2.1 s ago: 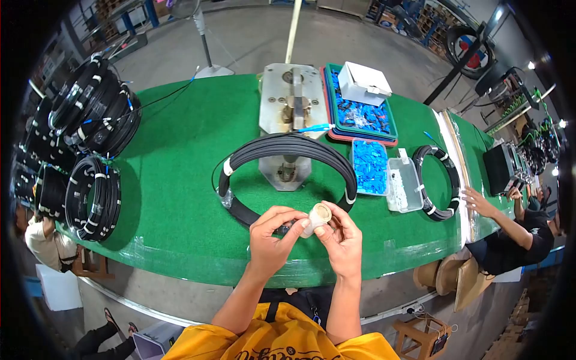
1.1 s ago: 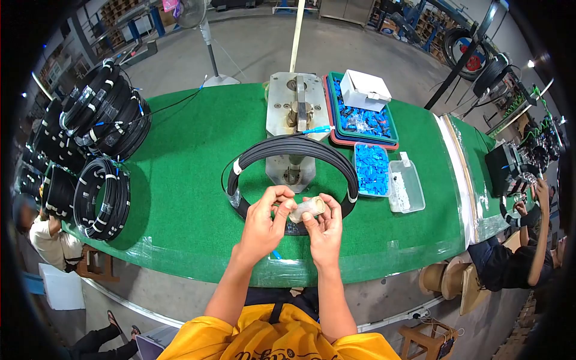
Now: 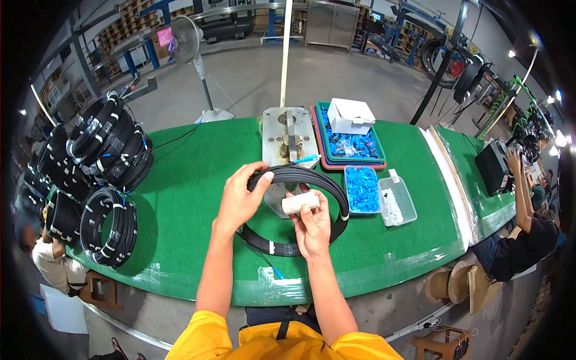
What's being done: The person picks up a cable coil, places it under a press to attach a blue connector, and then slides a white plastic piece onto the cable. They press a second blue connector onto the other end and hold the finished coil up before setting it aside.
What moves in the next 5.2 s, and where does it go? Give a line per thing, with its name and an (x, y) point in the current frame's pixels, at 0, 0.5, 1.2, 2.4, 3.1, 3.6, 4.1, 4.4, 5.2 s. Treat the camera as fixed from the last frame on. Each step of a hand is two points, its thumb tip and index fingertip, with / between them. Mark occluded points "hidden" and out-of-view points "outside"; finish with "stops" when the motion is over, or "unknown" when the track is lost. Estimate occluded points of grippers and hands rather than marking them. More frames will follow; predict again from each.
black cable coil: (292, 175) (289, 174) (295, 197) (311, 199) (307, 207) (310, 203) (308, 202) (305, 199) (308, 207)
small roll of clear wrapping film: (301, 202) (300, 191) (311, 218) (325, 221) (318, 228) (315, 221) (307, 217) (303, 219) (304, 190)
left hand: (269, 177)/(266, 168) (273, 170)/(268, 171) (270, 176)/(269, 171) (301, 185)/(297, 157) (317, 224)/(315, 189) (319, 218)/(309, 195) (313, 215)/(304, 195) (309, 212)/(301, 193) (317, 223)/(314, 197)
right hand: (304, 207)/(311, 191) (309, 195)/(312, 177) (322, 225)/(323, 201) (334, 229)/(336, 204) (320, 234)/(320, 220) (311, 224)/(313, 207) (305, 218)/(309, 201) (306, 222)/(306, 201) (326, 197)/(308, 189)

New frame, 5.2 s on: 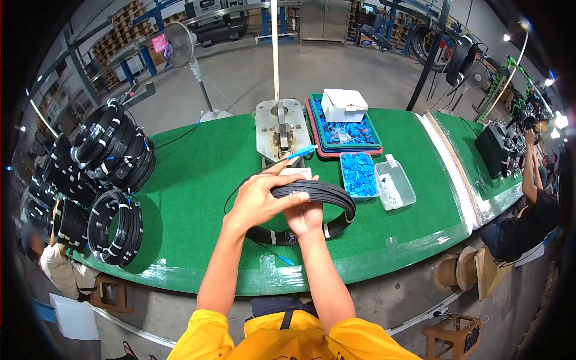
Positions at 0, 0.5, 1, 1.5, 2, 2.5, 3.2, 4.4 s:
black cable coil: (299, 188) (297, 190) (296, 186) (292, 190) (288, 182) (291, 191) (290, 187) (297, 180)
small roll of clear wrapping film: (296, 174) (294, 172) (293, 169) (294, 172) (296, 165) (293, 179) (293, 186) (297, 213)
left hand: (306, 201)/(303, 178) (301, 202)/(291, 160) (301, 197)/(290, 160) (303, 202)/(293, 163) (300, 184)/(272, 142) (301, 192)/(294, 175) (288, 189)/(286, 172) (293, 191)/(293, 172)
right hand: (318, 180)/(300, 173) (314, 167)/(292, 161) (300, 198)/(290, 195) (298, 179)/(290, 165) (299, 162)/(296, 159) (293, 187)/(297, 168) (300, 177)/(315, 172) (302, 208)/(304, 185)

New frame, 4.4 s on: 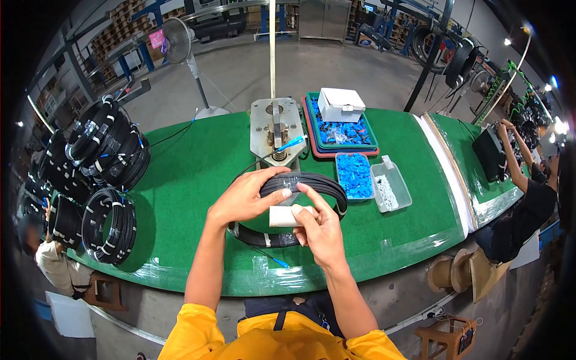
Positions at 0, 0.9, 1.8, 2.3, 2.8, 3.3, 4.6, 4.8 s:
black cable coil: (291, 182) (289, 184) (291, 184) (291, 183) (294, 196) (295, 197) (291, 190) (292, 185)
small roll of clear wrapping film: (290, 216) (285, 211) (296, 204) hidden hidden hidden hidden hidden
left hand: (286, 194)/(287, 174) (277, 191)/(283, 172) (294, 201)/(286, 176) (294, 193)/(286, 172) (284, 206)/(294, 179) (287, 204)/(297, 180) (279, 197)/(285, 175) (280, 192)/(289, 169)
right hand: (295, 212)/(298, 188) (288, 208)/(288, 203) (284, 201)/(282, 196) (285, 199)/(285, 192) (291, 189)/(292, 184) (292, 182)/(293, 178) (284, 181)/(282, 170) (286, 184)/(284, 171)

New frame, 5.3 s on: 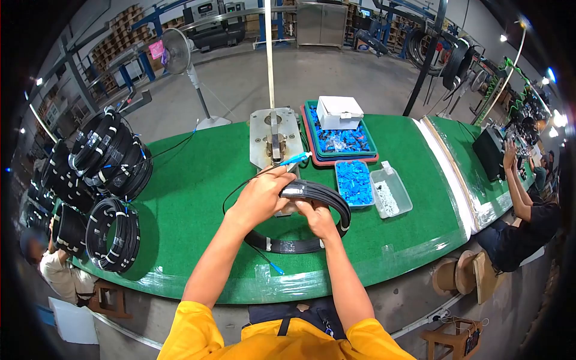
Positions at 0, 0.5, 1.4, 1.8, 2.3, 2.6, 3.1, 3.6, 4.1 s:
black cable coil: (296, 191) (300, 196) (304, 197) (300, 190) (292, 190) (288, 186) (289, 182) (288, 185) (282, 187)
left hand: (288, 194)/(293, 176) (293, 202)/(301, 182) (300, 201)/(299, 187) (291, 198)/(297, 174) (285, 202)/(290, 178) (280, 199)/(289, 171) (283, 191)/(288, 167) (281, 195)/(283, 170) (258, 196)/(258, 182)
right hand: (295, 203)/(292, 193) (298, 194)/(300, 188) (311, 196)/(310, 190) (305, 208)/(311, 188) (300, 199)/(308, 175) (288, 199)/(285, 172) (300, 183)/(297, 168) (293, 192)/(294, 168) (321, 213)/(323, 206)

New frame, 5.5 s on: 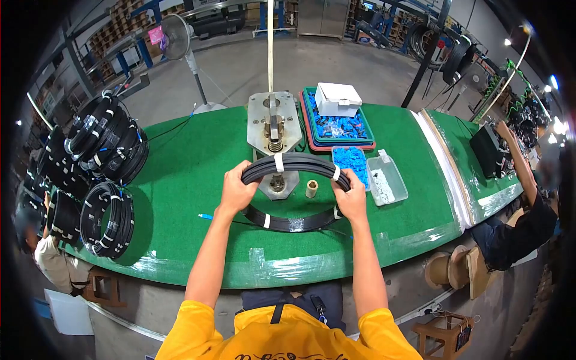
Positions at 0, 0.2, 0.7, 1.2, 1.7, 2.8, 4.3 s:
black cable coil: (293, 163) (291, 165) (301, 167) (302, 157) (310, 161) (315, 167) (302, 168)
left hand: (259, 177)/(255, 175) (258, 184)/(253, 178) (297, 178)/(294, 157) (303, 163)/(302, 144) (314, 162)/(319, 144) (305, 187)/(308, 178) (307, 185)/(305, 155)
right hand: (333, 183)/(336, 175) (330, 183)/(333, 175) (339, 187)/(342, 180) (324, 211)/(332, 200) (313, 197)/(313, 175) (315, 195)/(332, 183) (299, 190)/(308, 176)

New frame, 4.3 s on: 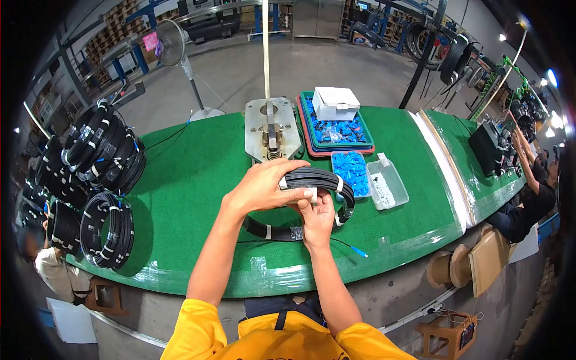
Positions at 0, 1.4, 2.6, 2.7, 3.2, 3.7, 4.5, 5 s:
small roll of clear wrapping film: (308, 195) (296, 195) (294, 169) (295, 171) (299, 164) (301, 162) (301, 167) (295, 164)
left hand: (308, 196)/(305, 165) (306, 188)/(302, 169) (305, 196)/(288, 139) (304, 197)/(288, 142) (305, 197)/(291, 152) (305, 195)/(294, 154) (305, 200)/(294, 158) (306, 191)/(283, 137)
right hand: (299, 200)/(309, 185) (299, 193)/(301, 176) (313, 183)/(300, 165) (312, 185)/(299, 167) (320, 170)/(297, 166) (318, 178)/(306, 167) (306, 176)/(301, 157) (301, 162)/(300, 158)

